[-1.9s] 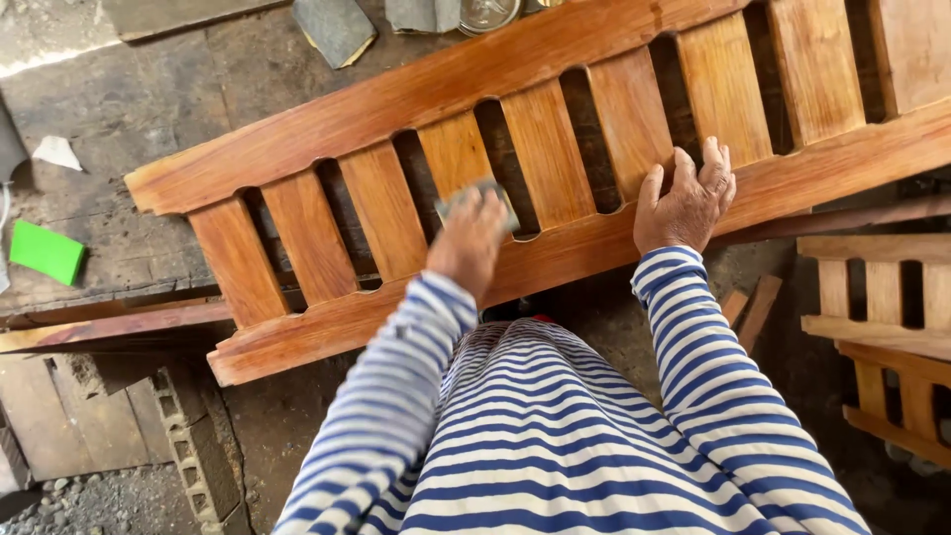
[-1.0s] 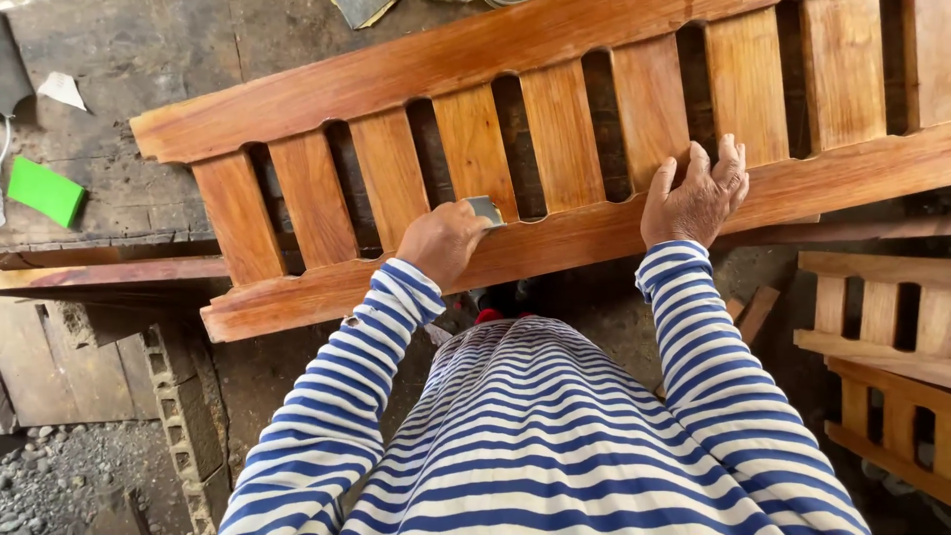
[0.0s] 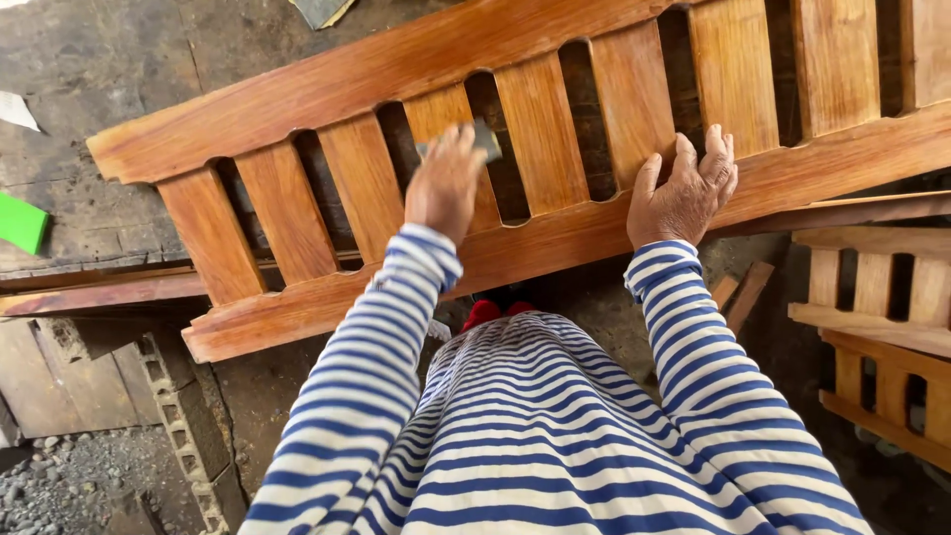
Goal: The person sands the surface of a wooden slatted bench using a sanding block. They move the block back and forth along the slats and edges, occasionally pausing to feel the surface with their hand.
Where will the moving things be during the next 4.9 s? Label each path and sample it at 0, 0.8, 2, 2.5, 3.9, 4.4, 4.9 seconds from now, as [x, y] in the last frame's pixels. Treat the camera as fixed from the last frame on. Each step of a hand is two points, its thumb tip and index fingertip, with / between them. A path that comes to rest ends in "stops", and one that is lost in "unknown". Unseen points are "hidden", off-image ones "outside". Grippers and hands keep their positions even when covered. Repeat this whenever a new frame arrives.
grey sanding block: [459, 144] [455, 109] [276, 172] [271, 205] [261, 176] [298, 237] [353, 244]
left hand: [482, 167]/[484, 160] [477, 131]/[473, 105] [295, 186]/[292, 161] [287, 221]/[284, 195] [283, 197]/[274, 171] [314, 251]/[312, 224] [362, 255]/[368, 227]
right hand: [653, 161]/[678, 141] [655, 160]/[681, 140] [645, 168]/[673, 138] [557, 168]/[598, 139] [521, 182]/[556, 135] stops

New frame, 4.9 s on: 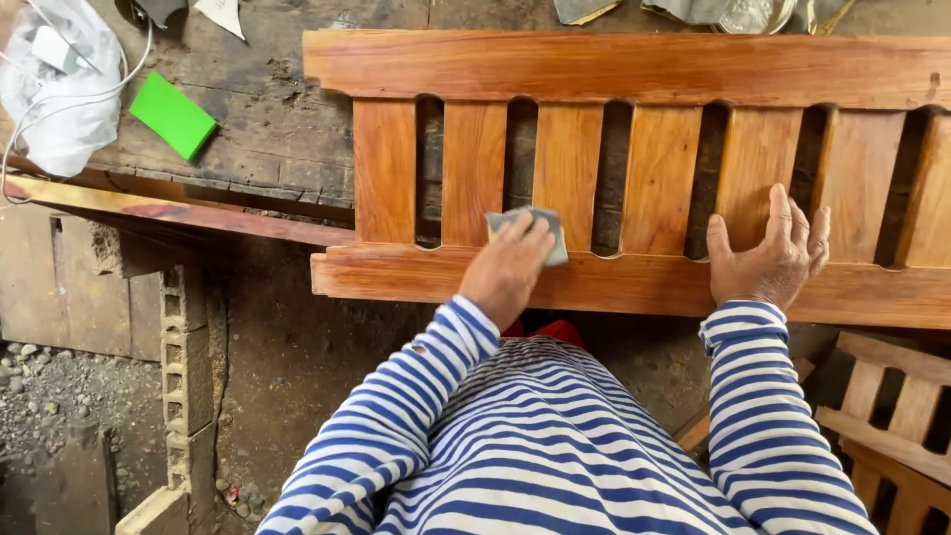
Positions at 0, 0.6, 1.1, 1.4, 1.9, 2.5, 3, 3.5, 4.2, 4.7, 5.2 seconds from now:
grey sanding block: [528, 236] [557, 229] [578, 131] [558, 243] [557, 211] [584, 141] [588, 141] [548, 216] [549, 204] [510, 166] [479, 149]
left hand: [533, 250]/[550, 224] [563, 251]/[582, 219] [581, 163]/[600, 138] [562, 267]/[583, 243] [556, 231]/[582, 206] [584, 168]/[601, 155] [584, 161]/[608, 157] [552, 238]/[566, 213] [557, 224]/[564, 198] [514, 195]/[519, 164] [493, 170]/[500, 151]

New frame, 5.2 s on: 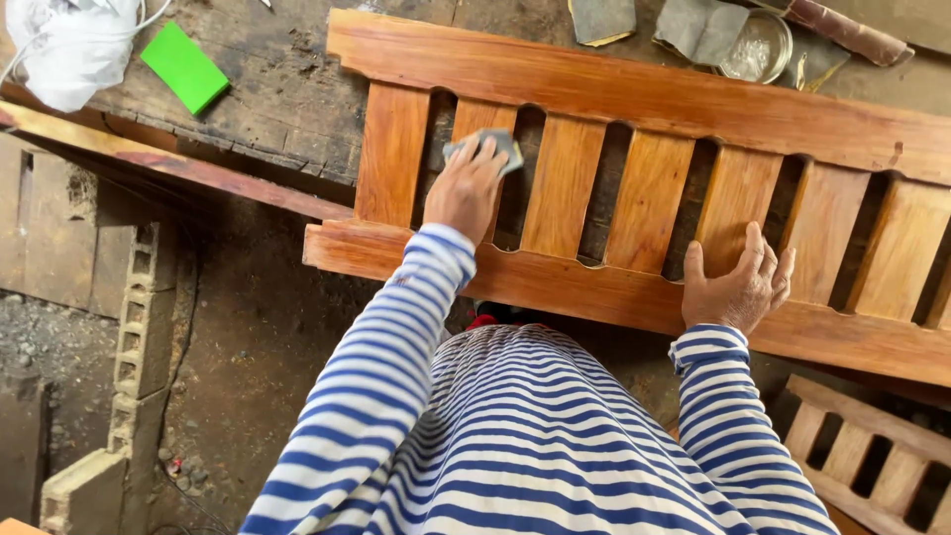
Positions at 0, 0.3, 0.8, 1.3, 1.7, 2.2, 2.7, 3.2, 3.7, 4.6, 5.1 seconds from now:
grey sanding block: [484, 153] [483, 212] [494, 122] [483, 218] [484, 149] [491, 192] [391, 176] [393, 114] [400, 150] [417, 112] [383, 162]
left hand: [495, 174]/[504, 158] [492, 225]/[503, 207] [510, 144]/[514, 129] [496, 235]/[503, 215] [505, 169]/[504, 146] [494, 213]/[508, 191] [399, 197]/[415, 178] [395, 139]/[410, 120] [403, 174]/[419, 161] [425, 137]/[435, 126] [383, 185]/[402, 168]
right hand: [697, 247]/[753, 226] [697, 247]/[753, 226] [699, 247]/[755, 226] [696, 249]/[753, 227] [692, 248]/[748, 228] [664, 249]/[685, 214] [593, 215]/[638, 191] [597, 218]/[636, 194] [602, 217]/[637, 194] [604, 221]/[637, 196] [607, 224]/[638, 195]

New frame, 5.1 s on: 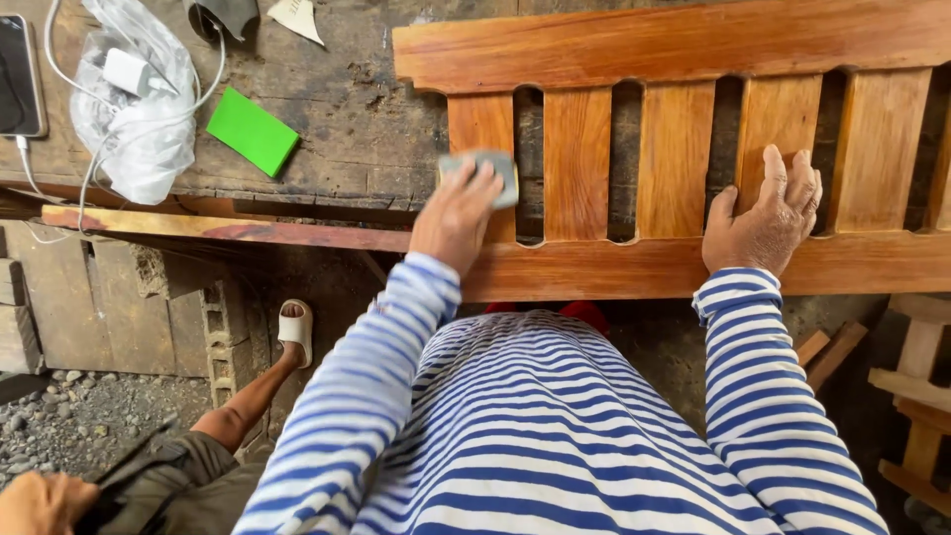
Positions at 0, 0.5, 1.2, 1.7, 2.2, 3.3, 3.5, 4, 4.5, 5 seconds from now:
grey sanding block: [478, 180] [475, 238] [500, 232] [485, 169] [469, 126] [490, 228] [491, 146] [496, 222] [483, 213] [490, 121]
left hand: [482, 203]/[500, 182] [484, 261]/[497, 236] [511, 262]/[524, 235] [497, 198]/[509, 175] [489, 157]/[486, 134] [497, 252]/[510, 230] [500, 173]/[513, 153] [499, 245]/[514, 224] [488, 233]/[501, 210] [498, 150]/[508, 130]

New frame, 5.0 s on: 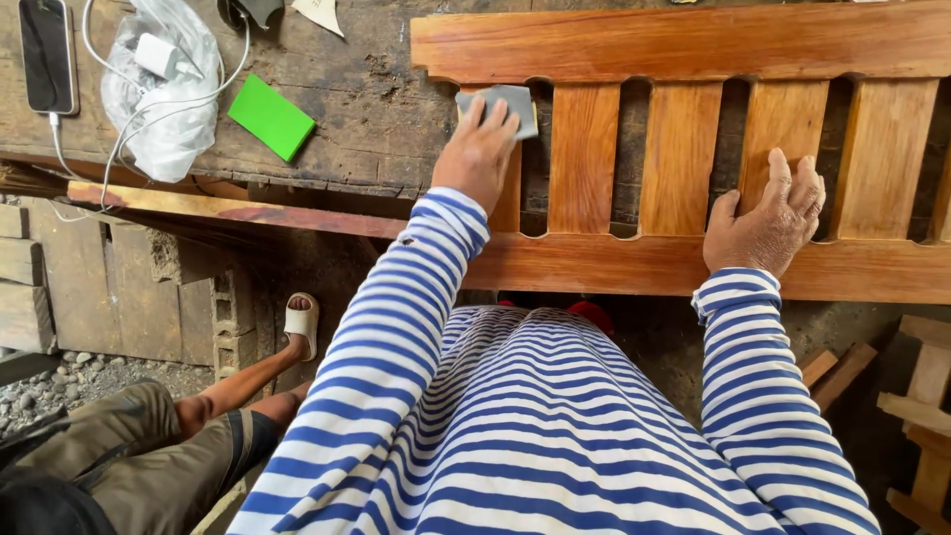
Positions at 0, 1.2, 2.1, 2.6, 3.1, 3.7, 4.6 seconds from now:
grey sanding block: [496, 114] [492, 193] [569, 130] [596, 212] [516, 252] [455, 271] [476, 263]
left hand: [503, 143]/[514, 124] [497, 217]/[507, 193] [582, 165]/[590, 138] [602, 236]/[606, 209] [538, 271]/[537, 247] [484, 281]/[479, 262] [509, 270]/[501, 255]
right hand: [739, 194]/[775, 155] [734, 195]/[777, 155] [722, 200]/[774, 153] [719, 202]/[772, 155] [796, 208]/[827, 165] [914, 221]/[922, 190] [916, 220]/[918, 195]

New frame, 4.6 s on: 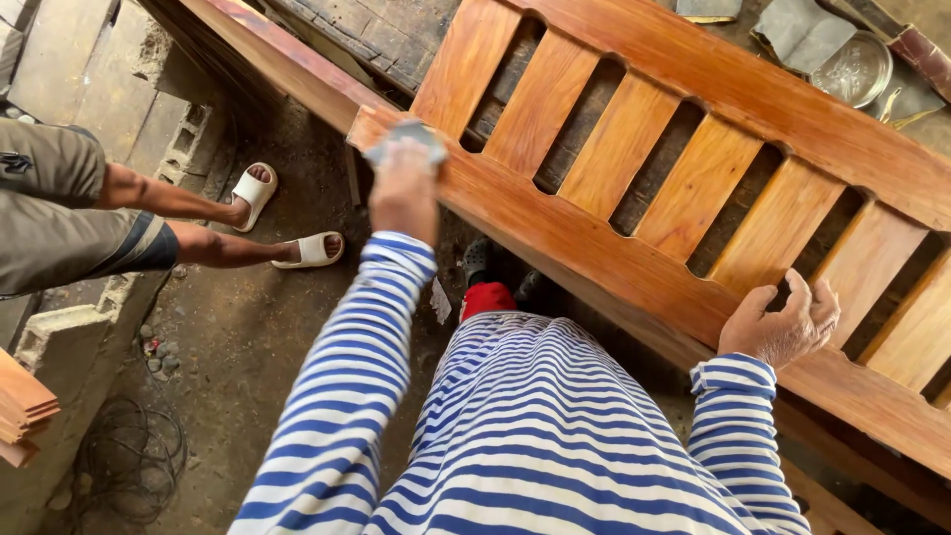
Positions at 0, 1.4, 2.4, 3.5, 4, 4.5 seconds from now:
grey sanding block: [406, 147] [376, 111] [501, 201] [758, 304] [633, 277] [857, 380]
left hand: [432, 172]/[431, 153] [392, 139]/[397, 119] [523, 229]/[531, 222] [537, 192]/[546, 162] stops
right hand: [774, 295]/[785, 275] [656, 271]/[669, 243] [499, 252]/[501, 200] [737, 327]/[757, 295] [615, 297]/[610, 269] [823, 378]/[838, 368]

